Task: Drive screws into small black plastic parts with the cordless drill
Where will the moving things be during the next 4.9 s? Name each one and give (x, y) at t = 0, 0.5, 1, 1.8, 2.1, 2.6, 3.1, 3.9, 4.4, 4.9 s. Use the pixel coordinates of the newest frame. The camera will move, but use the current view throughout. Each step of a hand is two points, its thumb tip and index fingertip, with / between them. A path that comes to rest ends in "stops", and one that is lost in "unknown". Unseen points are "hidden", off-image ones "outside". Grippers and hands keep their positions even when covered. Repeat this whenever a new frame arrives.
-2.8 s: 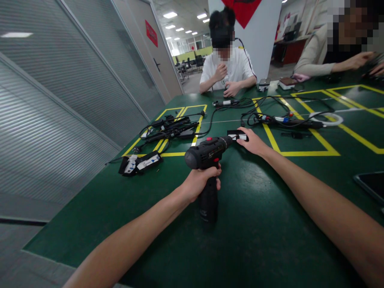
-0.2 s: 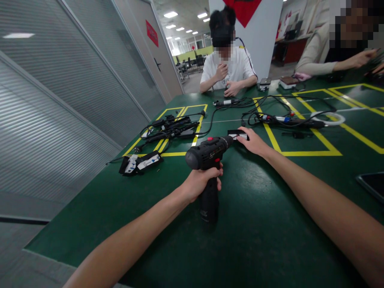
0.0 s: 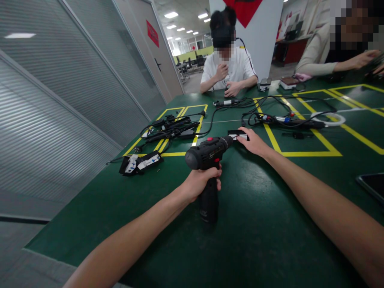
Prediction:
black cordless drill: (208, 164) (207, 164) (207, 164) (208, 165) (208, 164) (208, 164) (208, 166) (245, 214) hidden hidden
small black plastic part with white label: (238, 135) (238, 136) (238, 136) (238, 135) (238, 135) (238, 135) (238, 135) (238, 136) (222, 128) (222, 128)
left hand: (221, 172)/(223, 169) (221, 172)/(223, 169) (221, 172)/(223, 169) (221, 172)/(223, 168) (221, 172)/(223, 168) (222, 171)/(224, 167) (222, 172)/(224, 168) (249, 225)/(242, 207) unknown

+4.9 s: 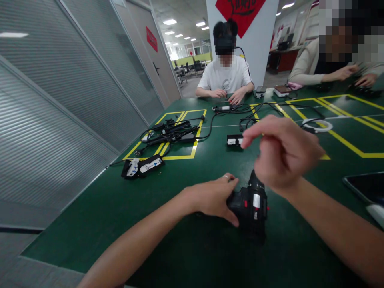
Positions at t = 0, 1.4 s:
right hand: (262, 143)/(244, 142) (243, 141)/(237, 134)

